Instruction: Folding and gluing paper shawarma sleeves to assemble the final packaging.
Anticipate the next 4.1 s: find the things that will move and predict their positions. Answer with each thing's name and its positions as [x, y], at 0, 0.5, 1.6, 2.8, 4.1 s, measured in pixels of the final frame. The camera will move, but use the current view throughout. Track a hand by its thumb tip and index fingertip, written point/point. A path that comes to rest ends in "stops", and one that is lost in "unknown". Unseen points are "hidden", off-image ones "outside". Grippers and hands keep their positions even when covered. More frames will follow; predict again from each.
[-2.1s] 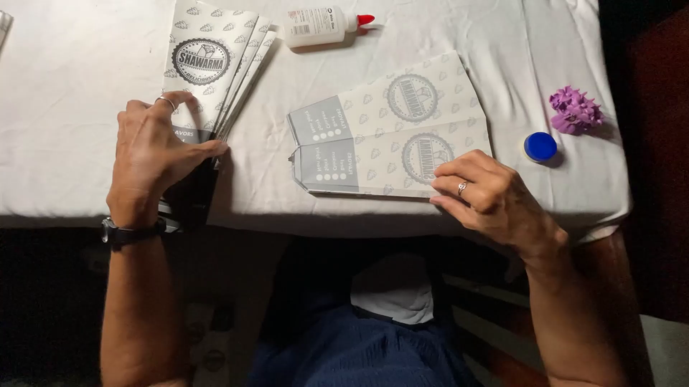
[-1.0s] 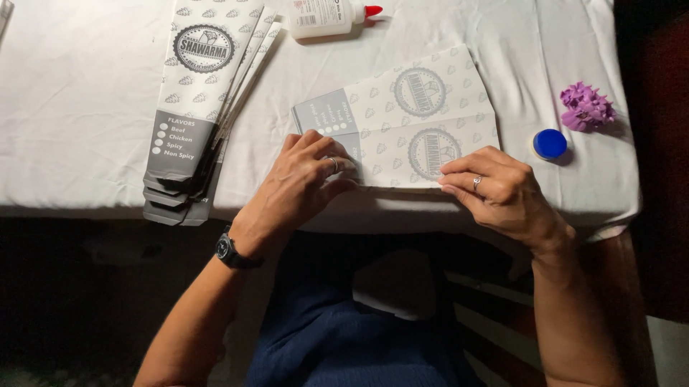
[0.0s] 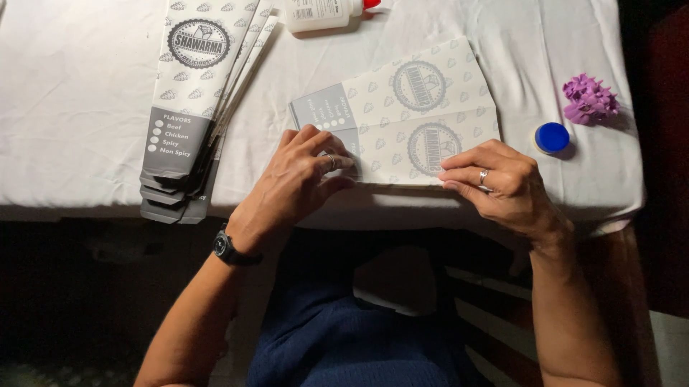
left hand: [352, 183]/[349, 171] [357, 178]/[348, 177] [343, 175]/[342, 158] [320, 161]/[311, 170] [335, 190]/[346, 177]
right hand: [442, 179]/[439, 178] [442, 176]/[442, 177] [367, 175]/[369, 177] [363, 169]/[367, 170] [406, 172]/[409, 174]

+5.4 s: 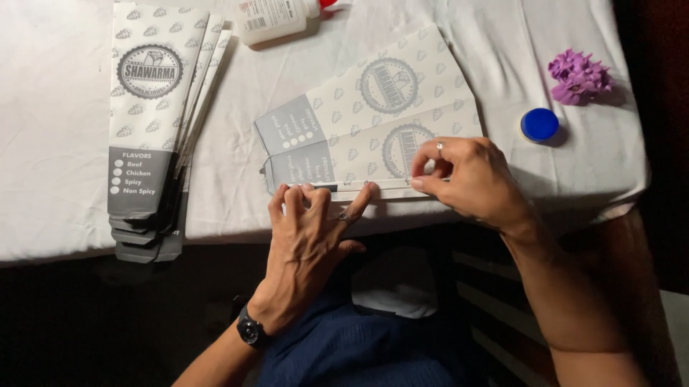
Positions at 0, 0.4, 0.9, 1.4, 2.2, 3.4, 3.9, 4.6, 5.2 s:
small jar with blue lid: [539, 125] [539, 125] [539, 125] [539, 123] [411, 191] [383, 187] [333, 182] [250, 184] [243, 183]
left hand: [362, 253]/[373, 187] [364, 255]/[394, 184] [318, 209]/[393, 187] [312, 210]/[392, 184] [326, 215]/[386, 183] [340, 212]/[329, 177] [359, 218]/[337, 180] [258, 191]/[244, 182] [248, 188]/[241, 175]
right hand: [413, 183]/[413, 176] [441, 181]/[450, 183] [449, 179]/[471, 167] [514, 128]/[539, 119] [394, 200]/[395, 183] [365, 203]/[364, 170] [351, 199]/[349, 168] [388, 200]/[383, 186] [384, 203]/[380, 187]

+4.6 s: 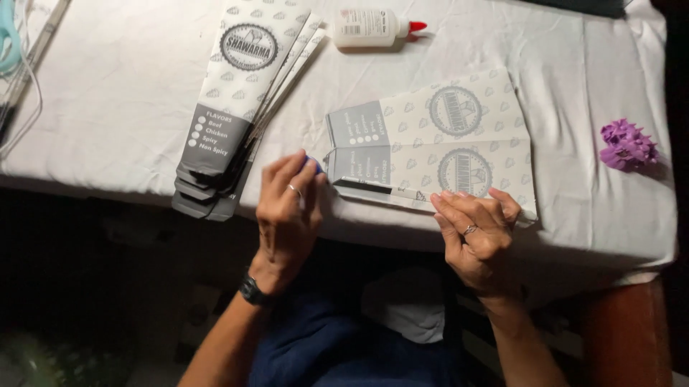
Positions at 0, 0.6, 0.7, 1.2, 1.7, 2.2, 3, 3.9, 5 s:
printed paper shawarma sleeve: [432, 145] [429, 146] [431, 147] [434, 147] [435, 144] [527, 83] [425, 133] [416, 151] [424, 153]
small jar with blue lid: [311, 168] [303, 166] [293, 155] stops
left hand: [323, 175]/[314, 163] [313, 170]/[310, 156] [313, 169]/[317, 156] [331, 189]/[330, 196] [382, 168]/[390, 158] [402, 215]/[396, 196] [416, 208]/[394, 171] [373, 186]/[381, 174] [349, 156]/[357, 159]
right hand: [435, 213]/[433, 198] [429, 215]/[430, 199] [431, 215]/[431, 199] [434, 205]/[434, 200] [434, 191]/[437, 192] [549, 128]/[537, 145] [420, 79]/[425, 81] [400, 174]/[406, 178] [447, 189]/[446, 188]

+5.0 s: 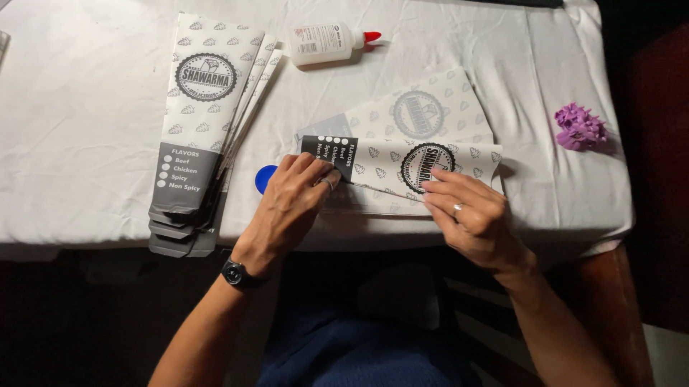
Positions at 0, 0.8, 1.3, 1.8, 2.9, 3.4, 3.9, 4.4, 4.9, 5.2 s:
printed paper shawarma sleeve: [398, 167] [402, 169] [403, 169] [401, 169] [394, 166] [384, 167] [400, 164] [379, 166] stops
small jar with blue lid: [268, 180] [268, 180] [268, 180] [268, 180] [268, 180] [354, 150] [314, 144] [407, 145] [451, 138] [402, 143]
left hand: [327, 179]/[334, 180] [330, 176]/[336, 184] [330, 182]/[345, 188] [350, 183]/[350, 194] [390, 234]/[400, 204] [382, 238]/[398, 203] [378, 238]/[403, 203] [377, 225]/[400, 193] [369, 223]/[398, 191] [370, 222]/[400, 192]
right hand: [425, 199]/[423, 199] [459, 207]/[456, 207] [463, 210]/[461, 209] [460, 210]/[461, 209] [394, 184]/[364, 169] [346, 162]/[335, 147] [304, 159]/[302, 145] [405, 162]/[394, 147] [446, 155]/[437, 134] [402, 161]/[389, 145]

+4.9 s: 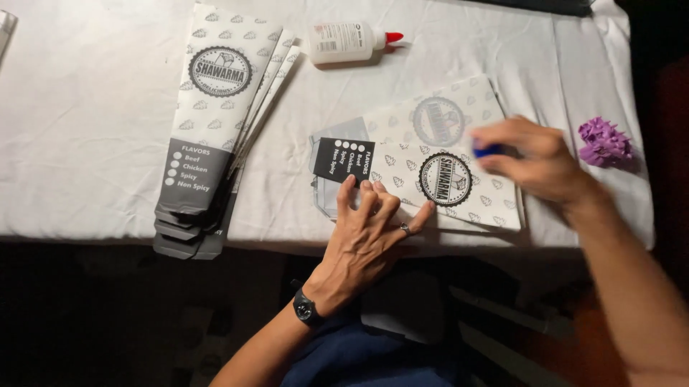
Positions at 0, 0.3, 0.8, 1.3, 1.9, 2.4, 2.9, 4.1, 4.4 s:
printed paper shawarma sleeve: [415, 174] [417, 176] [421, 175] [418, 169] [222, 116] [227, 113] [217, 119] stops
printed paper shawarma sleeve: [420, 127] [420, 127] [420, 127] [420, 127] [420, 127] [420, 127] [423, 158] stops
small jar with blue lid: [488, 149] [438, 153] [476, 153] [555, 163] [560, 166] stops
left hand: [395, 233]/[431, 203] [397, 232]/[433, 204] [424, 250]/[441, 204] [400, 190]/[445, 195] [251, 154]/[195, 129] [266, 164]/[203, 102] [346, 229]/[335, 156] [347, 226]/[334, 184] [351, 220]/[332, 185]
right hand: [480, 167]/[473, 145] [435, 172]/[424, 155] [460, 170]/[459, 147] [545, 170]/[552, 158] [540, 170]/[550, 167] [471, 227]/[478, 216] [500, 234]/[518, 194] [480, 236]/[497, 203] [441, 230]/[444, 222]

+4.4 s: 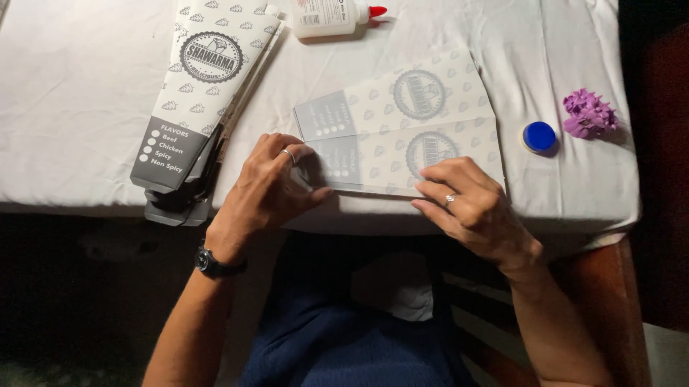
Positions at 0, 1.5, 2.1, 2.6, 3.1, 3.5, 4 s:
printed paper shawarma sleeve: [401, 130] [396, 133] [397, 132] [397, 119] [390, 110] [379, 99] [366, 85]
left hand: [329, 190]/[310, 154] [335, 185]/[309, 144] [324, 171]/[322, 179] [322, 176]/[319, 179] [324, 168]/[313, 174] [323, 169]/[312, 170] [317, 164]/[293, 147]
right hand: [415, 198]/[417, 189] [413, 181]/[417, 184] [375, 191]/[381, 186] [367, 182]/[372, 190] [366, 176]/[370, 179] [369, 178]/[366, 172] [373, 180]/[369, 172]

